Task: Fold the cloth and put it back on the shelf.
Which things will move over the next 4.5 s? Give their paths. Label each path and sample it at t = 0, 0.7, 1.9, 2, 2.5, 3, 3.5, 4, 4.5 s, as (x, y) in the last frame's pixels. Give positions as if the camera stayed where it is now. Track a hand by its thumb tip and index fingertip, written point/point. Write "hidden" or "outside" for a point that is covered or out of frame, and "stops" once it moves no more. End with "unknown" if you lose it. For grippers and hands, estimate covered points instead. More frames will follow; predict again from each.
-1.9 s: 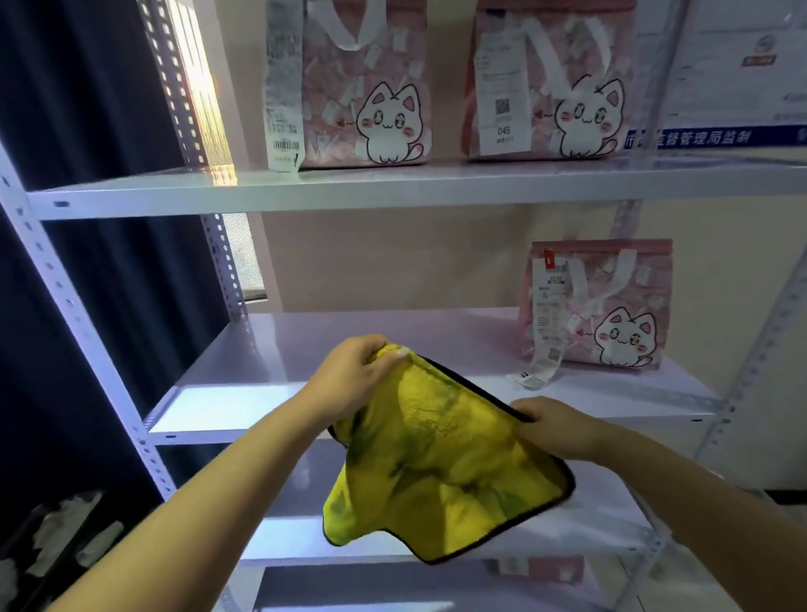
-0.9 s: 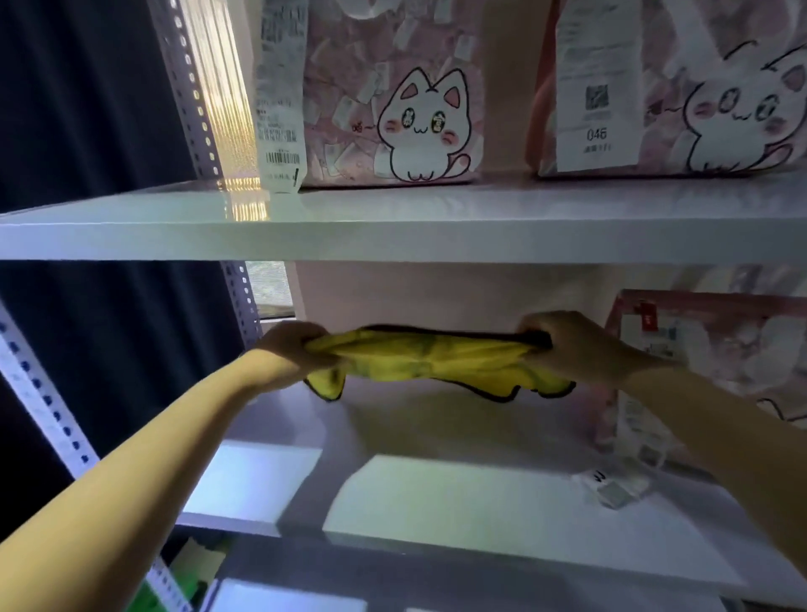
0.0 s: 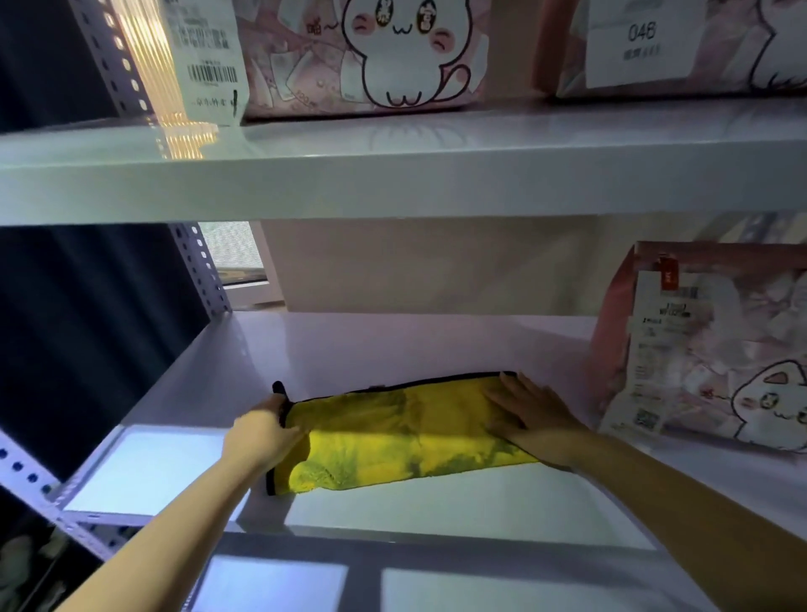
yellow cloth with black trim: (406, 434) (484, 431) (488, 433) (483, 433) (490, 432) (470, 325) (414, 401) (467, 322) (410, 339)
left hand: (303, 426)/(290, 410) (479, 367)/(461, 345) (466, 400)/(452, 356) (477, 384)/(466, 359) (505, 367)/(495, 371) (424, 317)/(420, 325) (356, 381)/(351, 355) (293, 415)/(287, 381) (264, 422)/(254, 393)
right hand: (483, 420)/(483, 385) (529, 391)/(521, 372) (512, 399)/(516, 373) (524, 418)/(528, 374) (538, 450)/(553, 442) (503, 327)/(504, 307) (424, 428)/(411, 395) (445, 323)/(461, 328) (406, 355)/(408, 326)

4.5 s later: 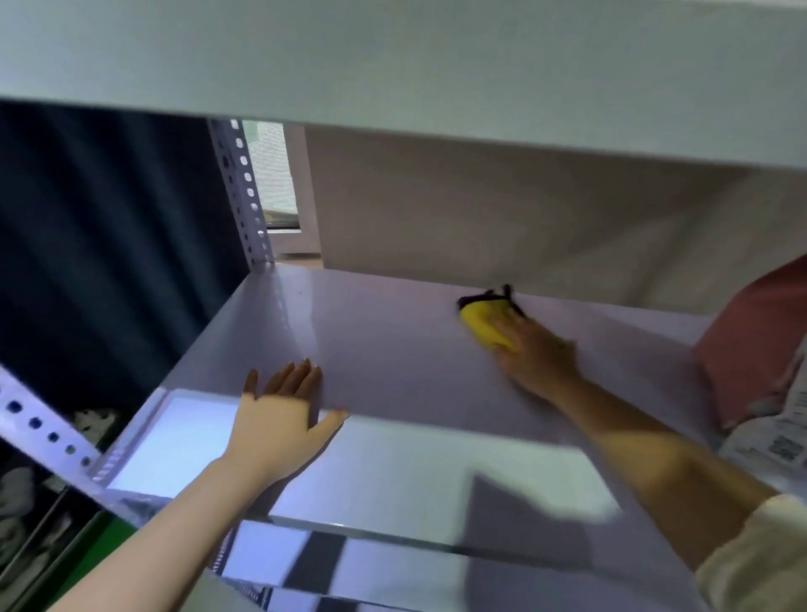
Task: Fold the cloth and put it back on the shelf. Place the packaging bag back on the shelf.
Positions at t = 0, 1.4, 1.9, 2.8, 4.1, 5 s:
yellow cloth with black trim: (494, 321) (258, 336) (459, 477) outside outside outside
pink cat bag with red tag and long receipt: (763, 360) (763, 360) (763, 360) (763, 360) (753, 333) (566, 323)
left hand: (343, 405)/(318, 365) (259, 447)/(221, 387) (452, 507)/(454, 435) outside outside/(765, 337) (524, 369)/(517, 344)
right hand: (490, 339)/(491, 304) (280, 360)/(251, 333) (471, 517)/(433, 460) outside outside (701, 442)/(714, 394)

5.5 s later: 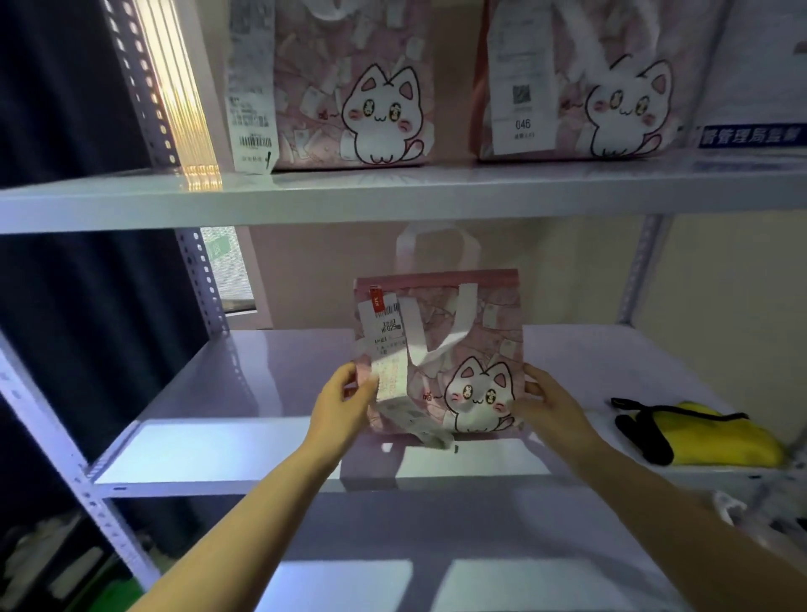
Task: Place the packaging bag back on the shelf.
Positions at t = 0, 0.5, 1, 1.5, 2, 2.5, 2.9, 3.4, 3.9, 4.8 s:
pink cat bag with red tag and long receipt: (441, 356) (440, 358) (445, 307) stops
pink cat bag with barcode receipt: (334, 78) (334, 78) (334, 78) (334, 78) (358, 100) (269, 106) (225, 115) (244, 118) (164, 132) (164, 132)
left hand: (373, 372)/(377, 371) (379, 368)/(351, 336) (289, 142)/(264, 85) (225, 74)/(194, 37) (249, 94)/(246, 84) (50, 71)/(54, 48) outside outside (435, 38)/outside (564, 82)/(552, 59)
right hand: (505, 409)/(508, 371) (515, 392)/(515, 344) (454, 185)/(437, 131) (387, 74)/(401, 40) (383, 95)/(405, 95) (261, 91)/(266, 48) (166, 102)/(182, 60) (199, 80)/(247, 24) (537, 67)/(555, 33) (688, 90)/(686, 91)

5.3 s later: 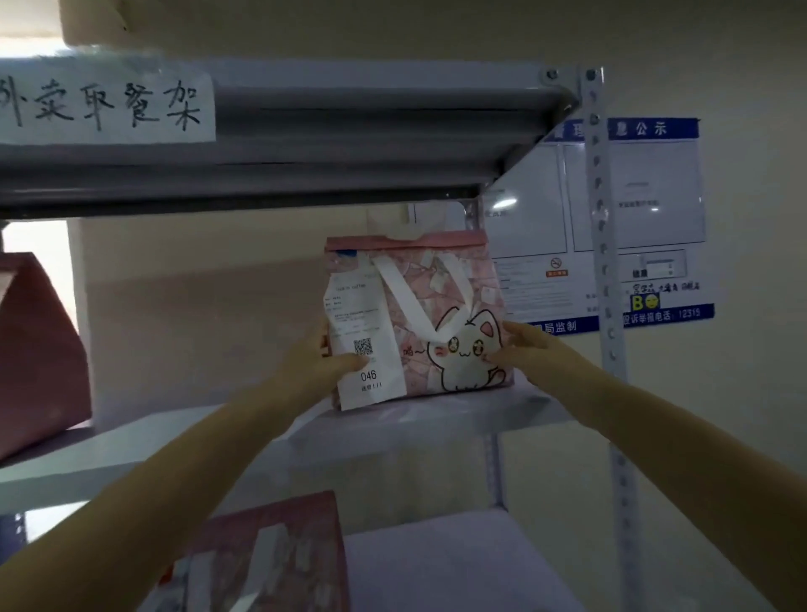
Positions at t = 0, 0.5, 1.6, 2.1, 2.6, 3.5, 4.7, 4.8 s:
pink cat bag with red tag and long receipt: (258, 562) (258, 562) (269, 601) outside outside outside (190, 341) (201, 341)
pink cat bag with receipt 046: (419, 318) (414, 323) (372, 325) stops
left hand: (367, 360)/(356, 323) (365, 388)/(350, 326) outside outside outside outside (45, 356)/(50, 340) (61, 354)/(65, 333)
right hand: (485, 355)/(484, 326) (484, 375)/(470, 351) outside outside outside outside (261, 336)/(254, 327) (271, 341)/(261, 332)

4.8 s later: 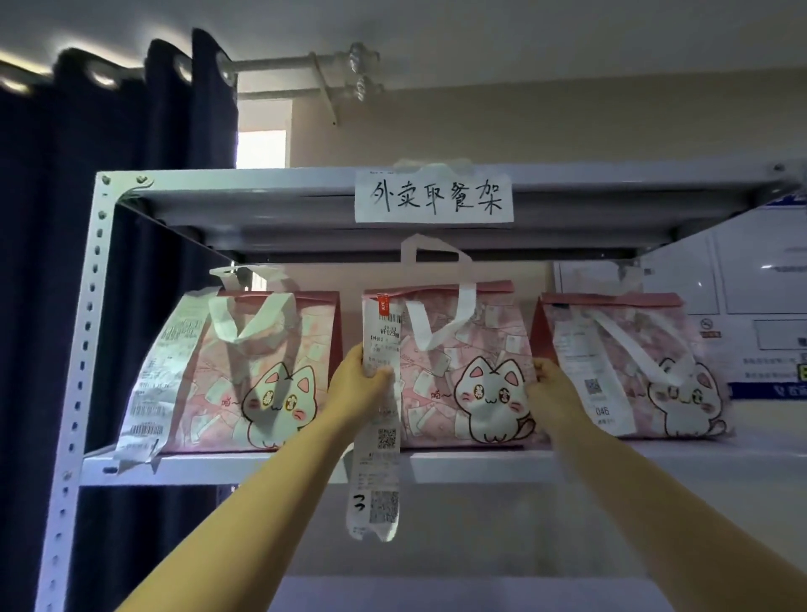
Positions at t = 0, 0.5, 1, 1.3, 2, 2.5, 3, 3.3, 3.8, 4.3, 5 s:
pink cat bag with receipt 046: (634, 367) (634, 367) (630, 365) (619, 367) (589, 364) (589, 357) stops
left hand: (389, 368)/(386, 353) (400, 360)/(363, 321) (592, 391)/(598, 354) (606, 394)/(601, 367) (615, 412)/(568, 383) (642, 597)/(596, 527) outside outside outside outside outside
right hand: (531, 373)/(518, 365) (526, 363)/(521, 356) (696, 386)/(689, 366) (735, 387)/(733, 382) (750, 409)/(743, 398) (777, 594)/(740, 550) outside outside outside outside outside

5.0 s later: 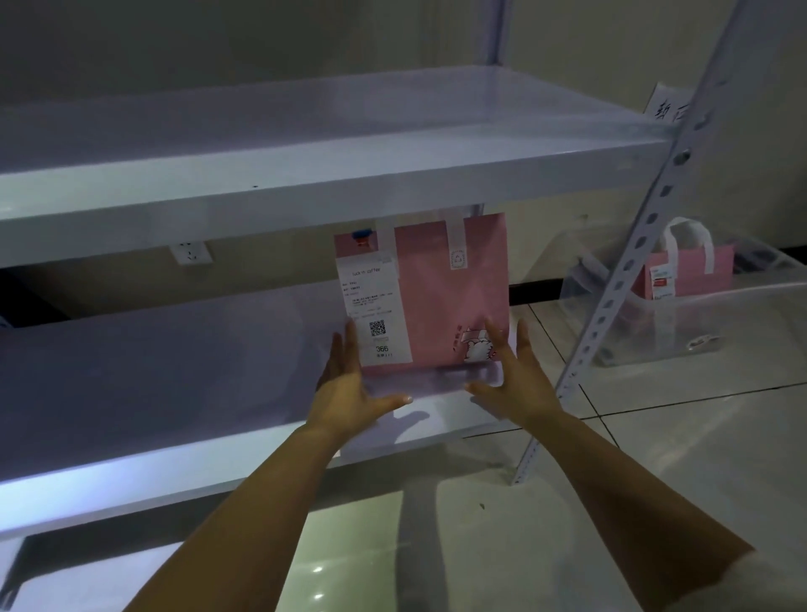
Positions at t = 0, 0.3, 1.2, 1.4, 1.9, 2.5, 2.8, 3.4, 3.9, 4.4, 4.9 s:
plain pink bag with white handles: (425, 294) (420, 309) (406, 357) (406, 361) hidden hidden hidden hidden hidden hidden hidden
left hand: (415, 395)/(348, 315) (429, 418)/(359, 328) (394, 471)/(346, 371) (389, 509)/(343, 383) unknown
right hand: (464, 386)/(492, 314) (455, 392)/(484, 327) (448, 474)/(474, 386) (465, 536)/(493, 422) unknown

